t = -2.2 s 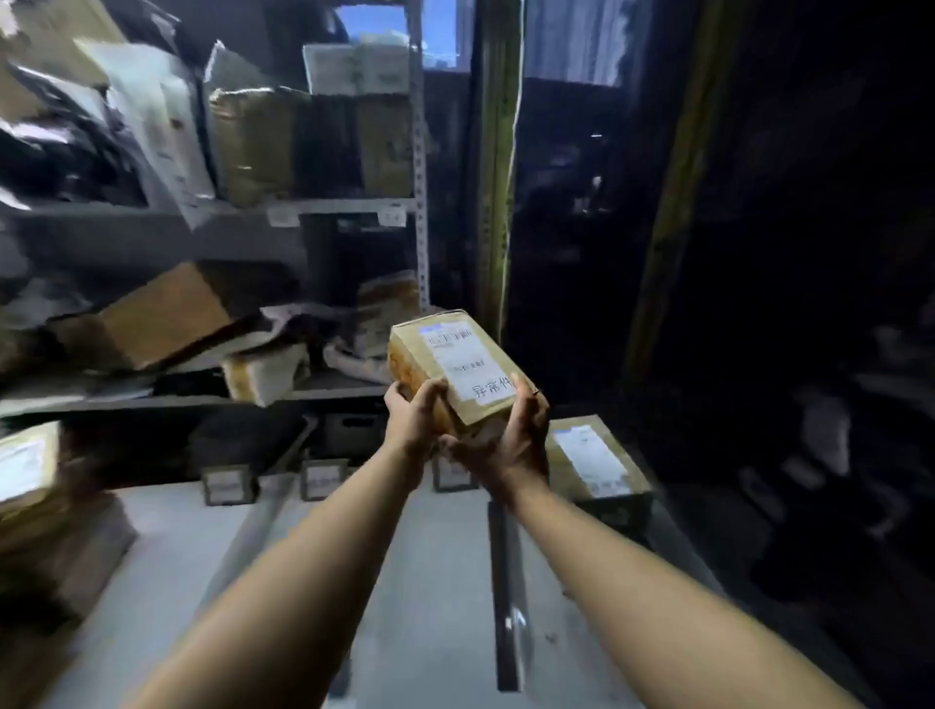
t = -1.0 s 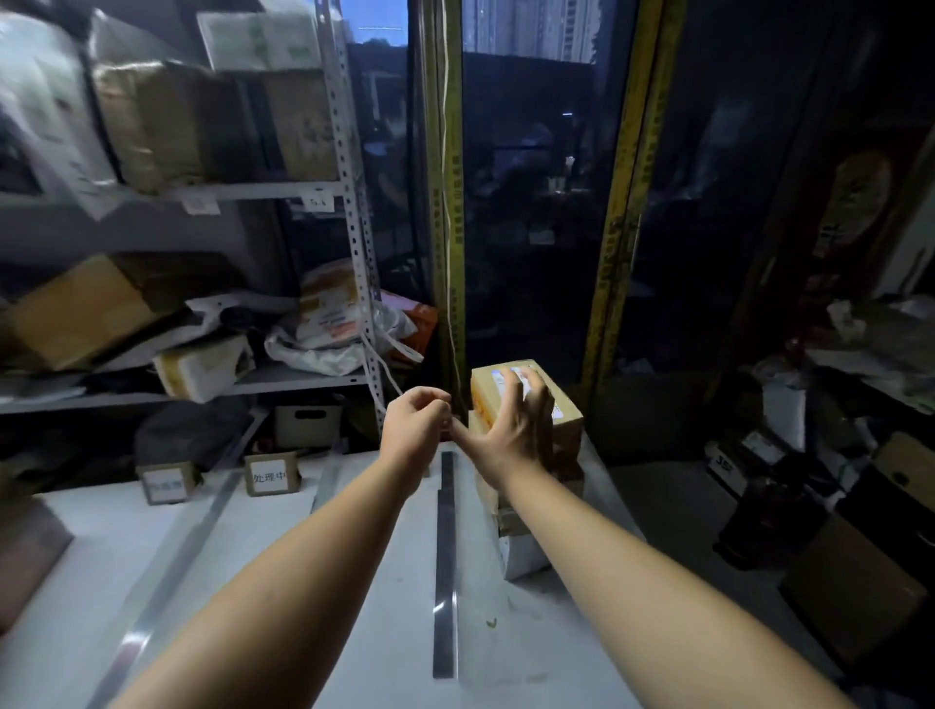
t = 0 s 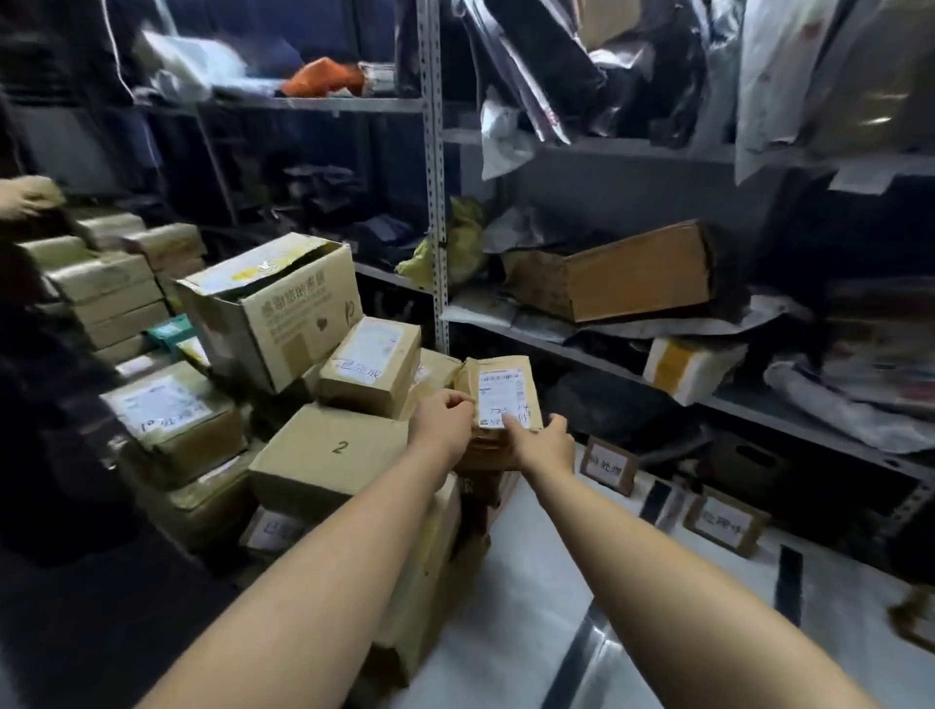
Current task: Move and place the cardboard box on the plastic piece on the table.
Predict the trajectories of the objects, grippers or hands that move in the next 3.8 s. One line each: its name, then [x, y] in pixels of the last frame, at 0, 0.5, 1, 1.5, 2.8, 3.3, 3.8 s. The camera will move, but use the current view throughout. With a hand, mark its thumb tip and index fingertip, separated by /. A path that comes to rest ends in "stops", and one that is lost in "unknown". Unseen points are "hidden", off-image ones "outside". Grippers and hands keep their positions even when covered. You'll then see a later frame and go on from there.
crumpled small box with yellow tape: [497, 406] [522, 383] [829, 462] outside outside outside outside
left hand: [464, 405]/[478, 405] [488, 381]/[498, 381] [866, 511]/[759, 465] outside outside outside outside
right hand: [506, 413]/[546, 415] [545, 403]/[542, 405] [881, 532]/[865, 516] outside outside outside outside

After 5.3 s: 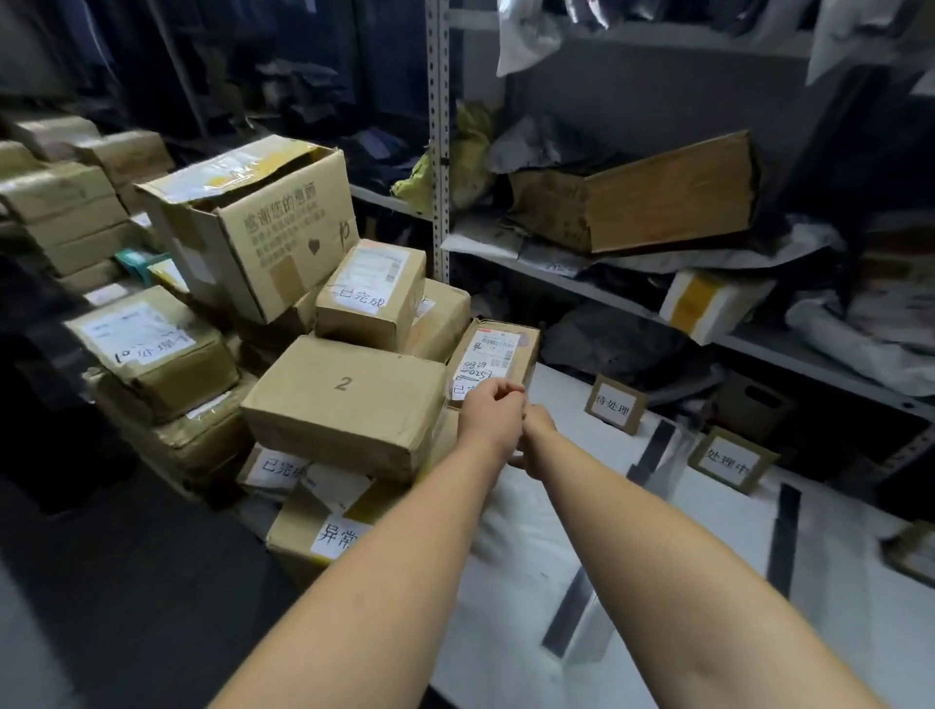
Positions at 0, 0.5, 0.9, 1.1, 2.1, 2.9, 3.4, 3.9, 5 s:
small brown box with handwritten label: [491, 365] [530, 378] [719, 388] [917, 453] outside outside outside stops
cardboard box marked 2: [345, 402] [345, 402] [345, 402] [345, 402] [345, 402] [345, 402] [345, 402] [345, 402] [375, 421]
left hand: [512, 400]/[527, 395] [517, 406]/[529, 398] [681, 376]/[621, 384] [869, 459]/[846, 452] outside outside [748, 536]/[776, 539] [300, 502]/[316, 501] [288, 446]/[302, 446]
right hand: [505, 399]/[503, 411] [536, 397]/[525, 399] [730, 419]/[699, 410] [931, 497]/[867, 473] outside outside [750, 506]/[749, 488] [369, 533]/[427, 419] [422, 435]/[431, 431]

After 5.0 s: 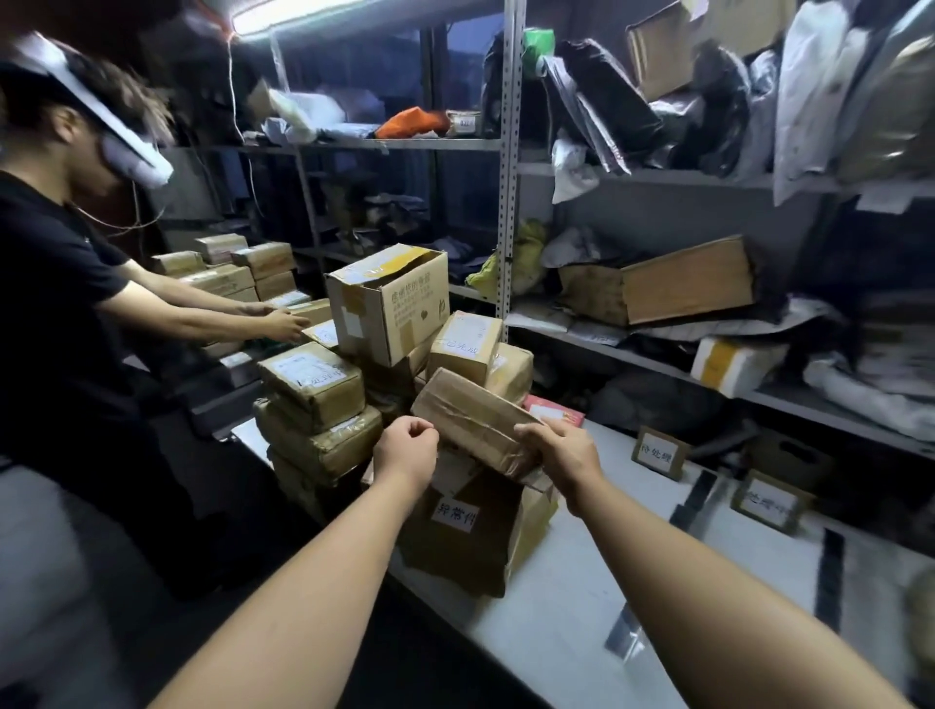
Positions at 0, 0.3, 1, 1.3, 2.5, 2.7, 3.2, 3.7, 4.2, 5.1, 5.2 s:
cardboard box marked 2: [479, 421] [559, 421] [864, 438] outside outside outside outside outside outside [774, 538] [777, 542]
left hand: [428, 429]/[437, 429] [530, 425]/[498, 424] [849, 424]/[868, 452] outside outside outside outside outside [931, 457]/outside [756, 495]/[766, 494] [758, 501]/[768, 500]
right hand: [515, 426]/[519, 427] [607, 444]/[590, 452] outside/[852, 491] outside outside outside outside outside outside/[921, 485] [785, 540]/[777, 536] [790, 548]/[785, 537]

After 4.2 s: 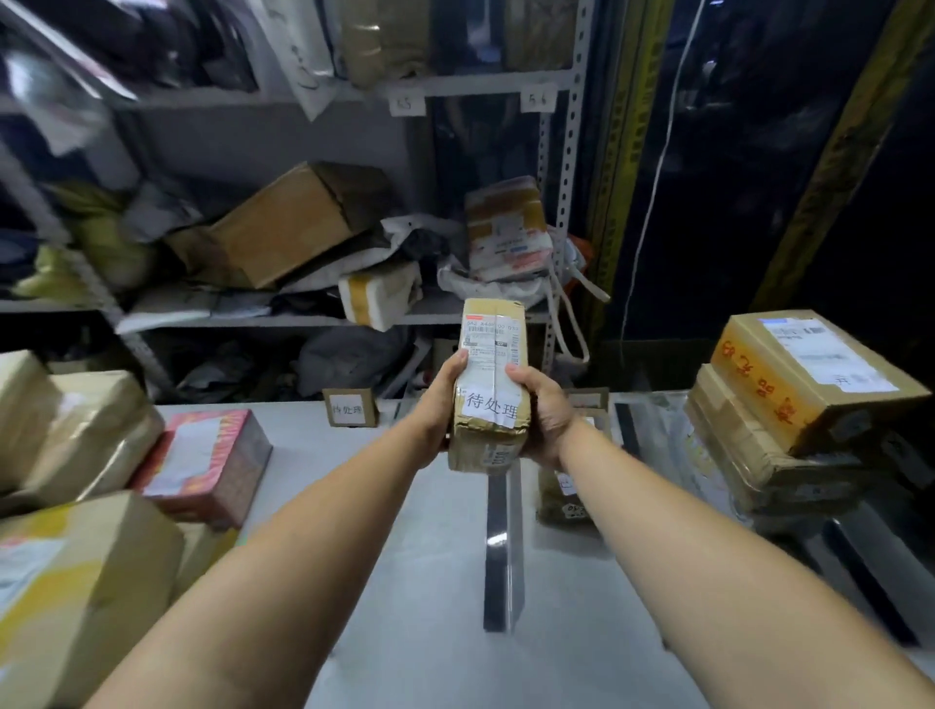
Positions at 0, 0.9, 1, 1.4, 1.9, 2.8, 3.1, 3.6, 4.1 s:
cardboard box marked 2: [489, 383] [436, 460] [438, 463] [445, 473] stops
large box with yellow tape stripe: [73, 592] [73, 592] [73, 592] [73, 592] [73, 592] [64, 623] [92, 624] [251, 540] [537, 417]
left hand: [469, 353]/[497, 376] [400, 429]/[407, 424] [403, 434]/[410, 429] [400, 435]/[409, 429] [203, 561]/[217, 548] outside outside [154, 558]/[200, 576] [488, 421]/[516, 428]
right hand: [504, 375]/[483, 373] [441, 452]/[439, 449] [445, 457]/[443, 447] [430, 420]/[437, 406] [213, 530]/[220, 528] [34, 644]/[78, 638] [93, 632]/[124, 620] [280, 547]/[283, 544] [600, 437]/[573, 425]

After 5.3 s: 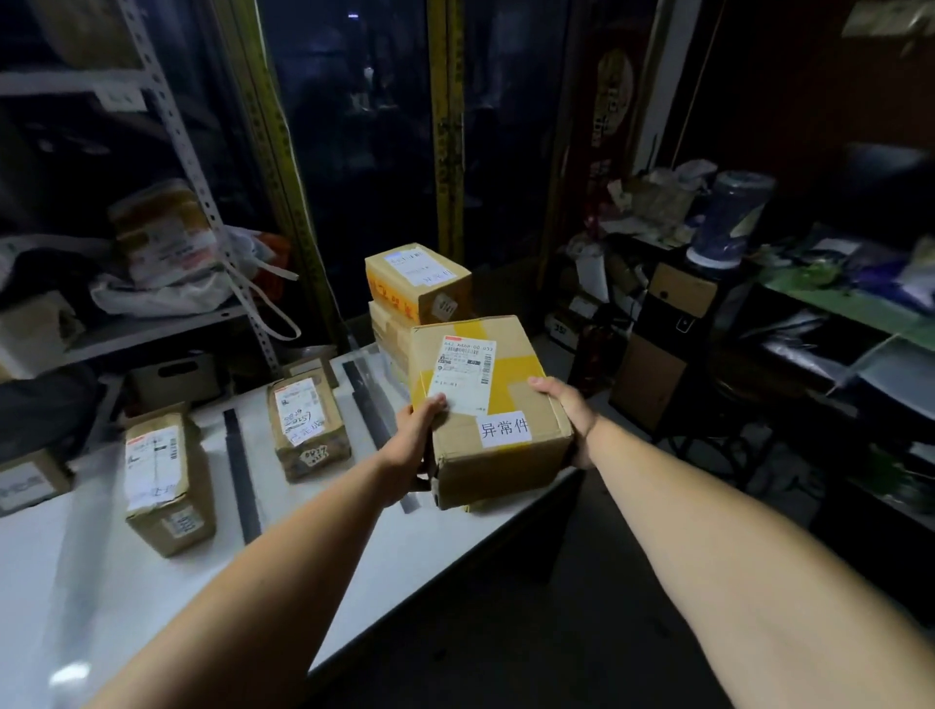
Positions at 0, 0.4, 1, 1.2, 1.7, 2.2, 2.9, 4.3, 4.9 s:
large box with yellow tape stripe: [486, 406] [509, 407] [504, 414] [502, 412] [500, 412] [505, 410] [487, 429] stops
left hand: [444, 391]/[436, 413] [471, 401]/[462, 424] [468, 413]/[462, 432] [470, 409]/[463, 430] [462, 410]/[466, 423] [461, 403]/[440, 409] [429, 377]/[407, 372] outside outside
right hand: [526, 381]/[506, 399] [541, 385]/[525, 402] [525, 392]/[509, 411] [520, 393]/[508, 408] [515, 391]/[508, 407] [517, 380]/[508, 392] [496, 343]/[503, 330] outside outside

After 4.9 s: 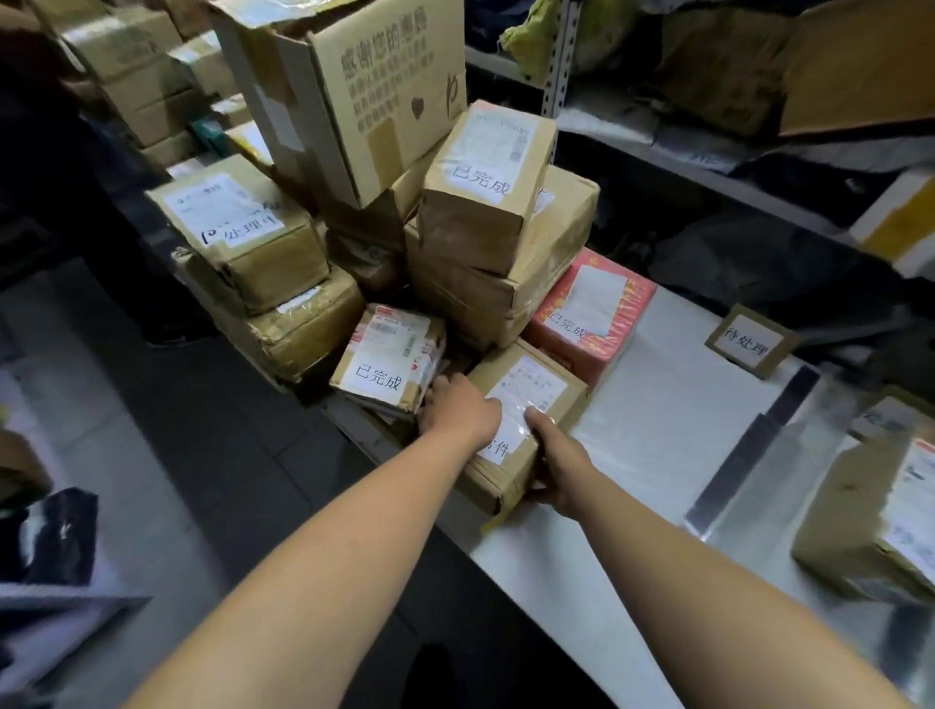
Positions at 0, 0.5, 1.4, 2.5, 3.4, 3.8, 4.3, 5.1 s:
worn cardboard box with long white label: [514, 421] [533, 437] outside hidden hidden hidden hidden hidden
left hand: [489, 397]/[453, 379] [505, 402]/[476, 395] outside unknown
right hand: [522, 412]/[524, 428] [558, 427]/[557, 425] outside unknown

